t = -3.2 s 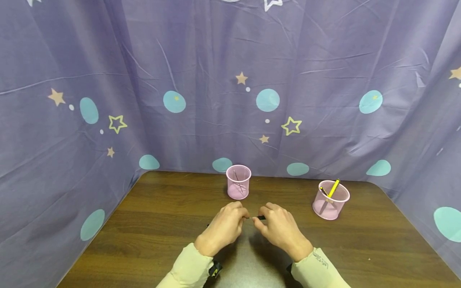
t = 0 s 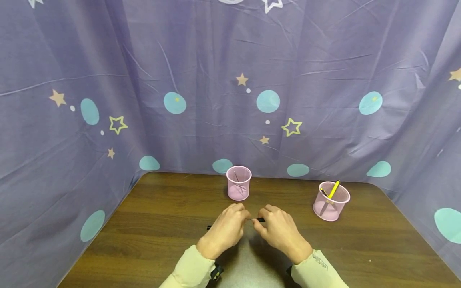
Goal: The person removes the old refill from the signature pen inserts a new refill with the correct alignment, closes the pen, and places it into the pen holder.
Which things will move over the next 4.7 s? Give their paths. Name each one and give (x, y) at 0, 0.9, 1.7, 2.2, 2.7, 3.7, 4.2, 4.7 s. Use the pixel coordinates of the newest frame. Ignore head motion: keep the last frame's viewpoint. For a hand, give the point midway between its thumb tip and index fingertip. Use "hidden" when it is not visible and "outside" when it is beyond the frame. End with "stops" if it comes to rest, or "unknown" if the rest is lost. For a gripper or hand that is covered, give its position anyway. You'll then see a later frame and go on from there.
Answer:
thin pen refill: (251, 219) (250, 218) (249, 218) (248, 218) (247, 217) (245, 216) (243, 214) (240, 214)
left hand: (242, 220) (238, 219) (237, 219) (235, 219) (234, 217) (232, 217) (230, 215) (228, 215)

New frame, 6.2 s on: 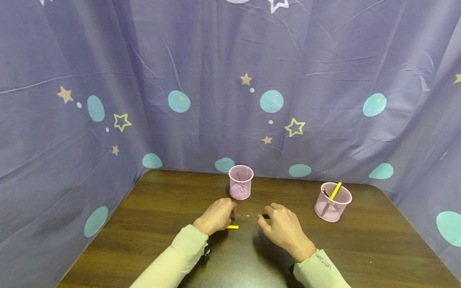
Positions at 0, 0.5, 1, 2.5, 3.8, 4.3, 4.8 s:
left hand: (225, 216) (223, 217) (224, 217) (224, 219) (221, 206) (225, 192) (231, 185)

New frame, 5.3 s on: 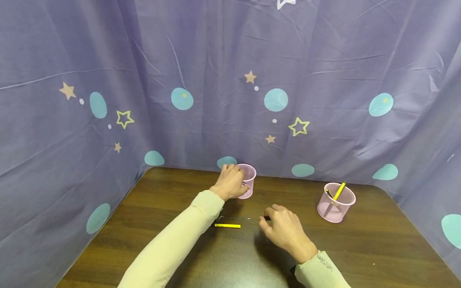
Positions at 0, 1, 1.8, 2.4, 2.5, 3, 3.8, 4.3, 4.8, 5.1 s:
thin pen refill: hidden hidden hidden hidden hidden hidden (245, 169) (245, 166) (243, 161) (243, 159)
left hand: (239, 183) (243, 186) (243, 186) (243, 185) (243, 185) (244, 185) (247, 177) (244, 169) (243, 161) (243, 159)

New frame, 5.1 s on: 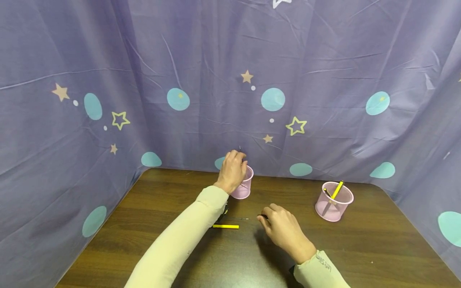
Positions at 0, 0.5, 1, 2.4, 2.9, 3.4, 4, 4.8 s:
thin pen refill: (241, 159) (242, 159) (246, 163) (244, 188) (244, 194) (242, 201) (243, 209) (246, 213)
left hand: (240, 159) (239, 161) (239, 167) (238, 190) (237, 195) (234, 201) (232, 210) (234, 215)

